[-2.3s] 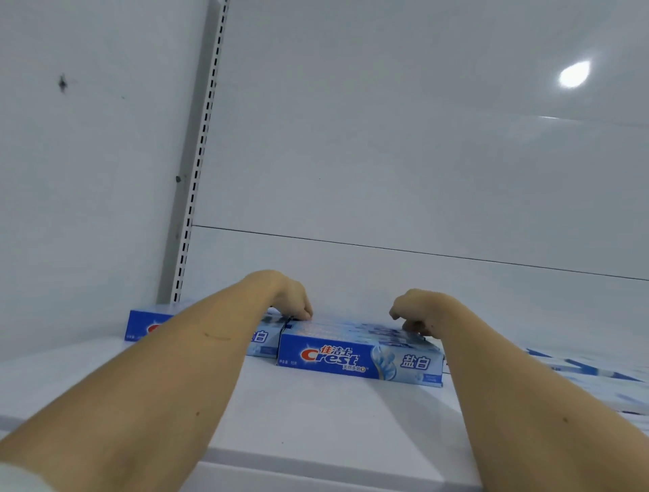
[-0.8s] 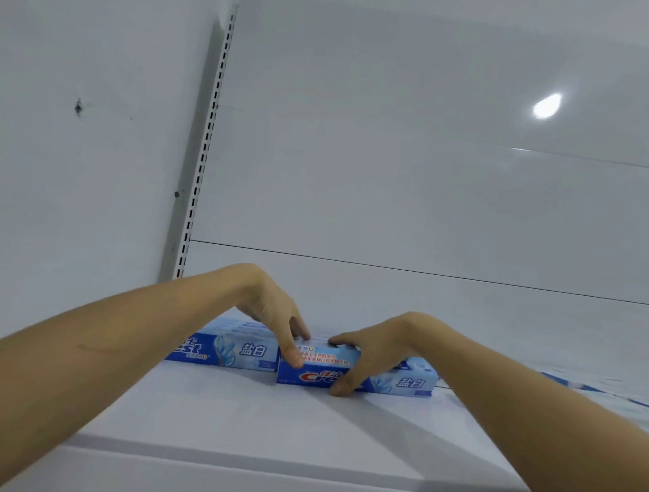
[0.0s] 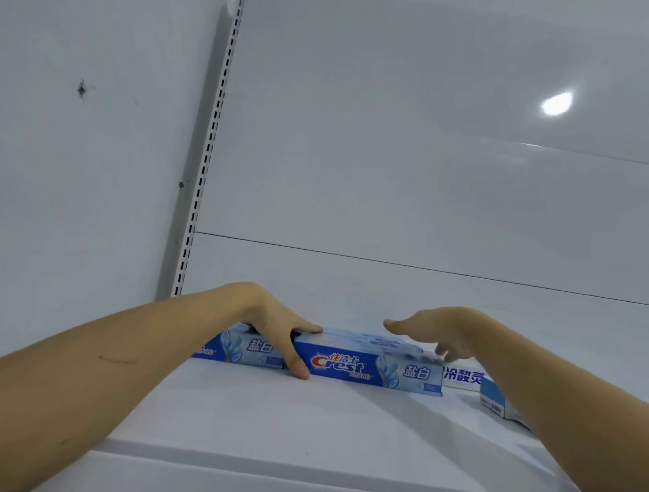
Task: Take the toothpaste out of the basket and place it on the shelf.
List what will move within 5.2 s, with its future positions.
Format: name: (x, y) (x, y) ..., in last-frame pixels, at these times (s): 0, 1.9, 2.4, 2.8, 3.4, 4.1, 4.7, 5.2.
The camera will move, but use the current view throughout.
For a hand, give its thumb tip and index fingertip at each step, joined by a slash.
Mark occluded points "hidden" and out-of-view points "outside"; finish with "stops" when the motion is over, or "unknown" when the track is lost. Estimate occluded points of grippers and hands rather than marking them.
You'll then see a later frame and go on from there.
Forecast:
blue Crest toothpaste boxes: (367, 364) (364, 364) (352, 359) (353, 359) (353, 358) (378, 366) stops
white Lengsuanling toothpaste boxes: hidden hidden hidden hidden hidden outside (645, 445) (547, 407)
left hand: (312, 372)/(320, 328) (240, 302)/(195, 300) (220, 297)/(175, 311) (215, 304)/(179, 314) (218, 308)/(182, 315) (563, 345)/(513, 330) outside/(586, 399) (539, 363)/(479, 343)
right hand: (378, 317)/(397, 325) (392, 338)/(405, 350) (385, 332)/(401, 347) (386, 333)/(399, 348) (387, 327)/(399, 348) (527, 277)/(518, 306) outside/(648, 409) (582, 384)/(552, 365)

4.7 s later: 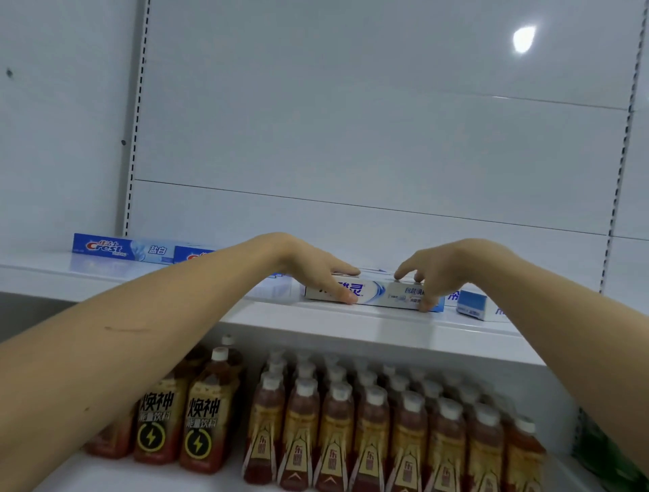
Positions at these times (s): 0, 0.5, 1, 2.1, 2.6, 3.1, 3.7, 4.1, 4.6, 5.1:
white Lengsuanling toothpaste boxes: (373, 291) (351, 284) (355, 292) (355, 288) (329, 286) (324, 281) (332, 281) (331, 281) (320, 278) (320, 278)
left hand: (356, 298)/(355, 270) (330, 249)/(324, 248) (305, 246)/(284, 252) (316, 245)/(293, 257) (315, 243)/(290, 256) (282, 242)/(276, 256) (289, 259)/(294, 262) (289, 256)/(288, 265) (335, 244)/(310, 260) (409, 254)/(381, 265)
right hand: (419, 306)/(397, 275) (363, 264)/(370, 260) (352, 255)/(376, 262) (380, 267)/(397, 275) (367, 255)/(374, 265) (369, 253)/(374, 267) (378, 258)/(378, 268) (380, 252)/(381, 263) (399, 249)/(396, 253) (439, 266)/(441, 266)

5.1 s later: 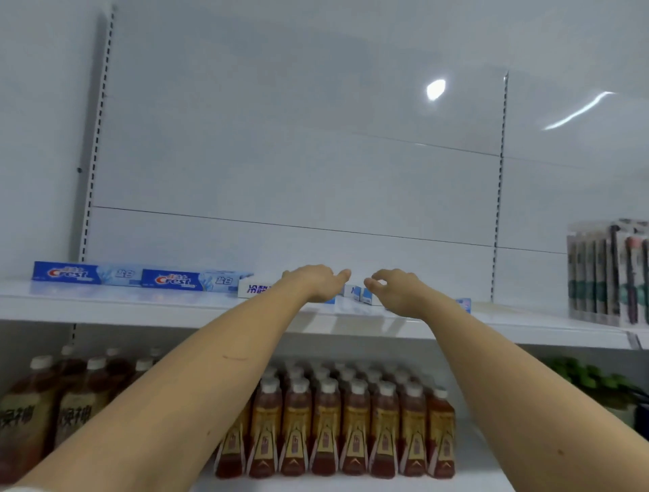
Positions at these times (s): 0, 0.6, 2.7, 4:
white Lengsuanling toothpaste boxes: (431, 304) (431, 304) (365, 309) (379, 298)
left hand: (349, 268)/(329, 277) (422, 305)/(401, 283) (342, 268)/(312, 280) (344, 253)/(319, 254)
right hand: (369, 275)/(372, 275) (437, 299)/(437, 279) (388, 273)/(396, 283) (360, 254)/(354, 248)

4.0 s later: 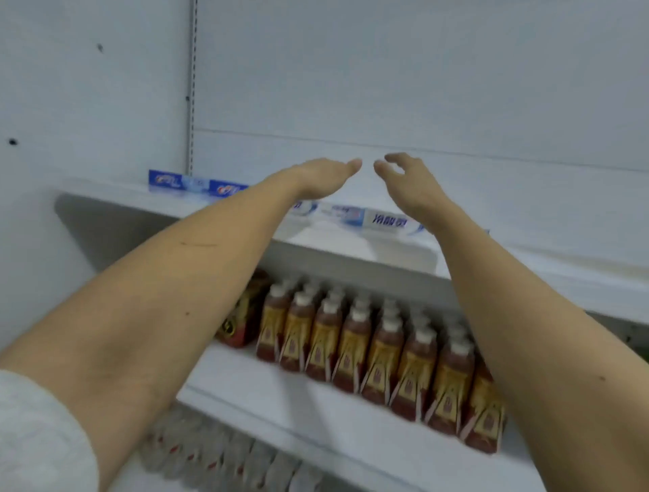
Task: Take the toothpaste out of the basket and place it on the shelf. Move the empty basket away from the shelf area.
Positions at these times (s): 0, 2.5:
left hand: (357, 158)/(342, 164) outside
right hand: (377, 160)/(384, 156) outside

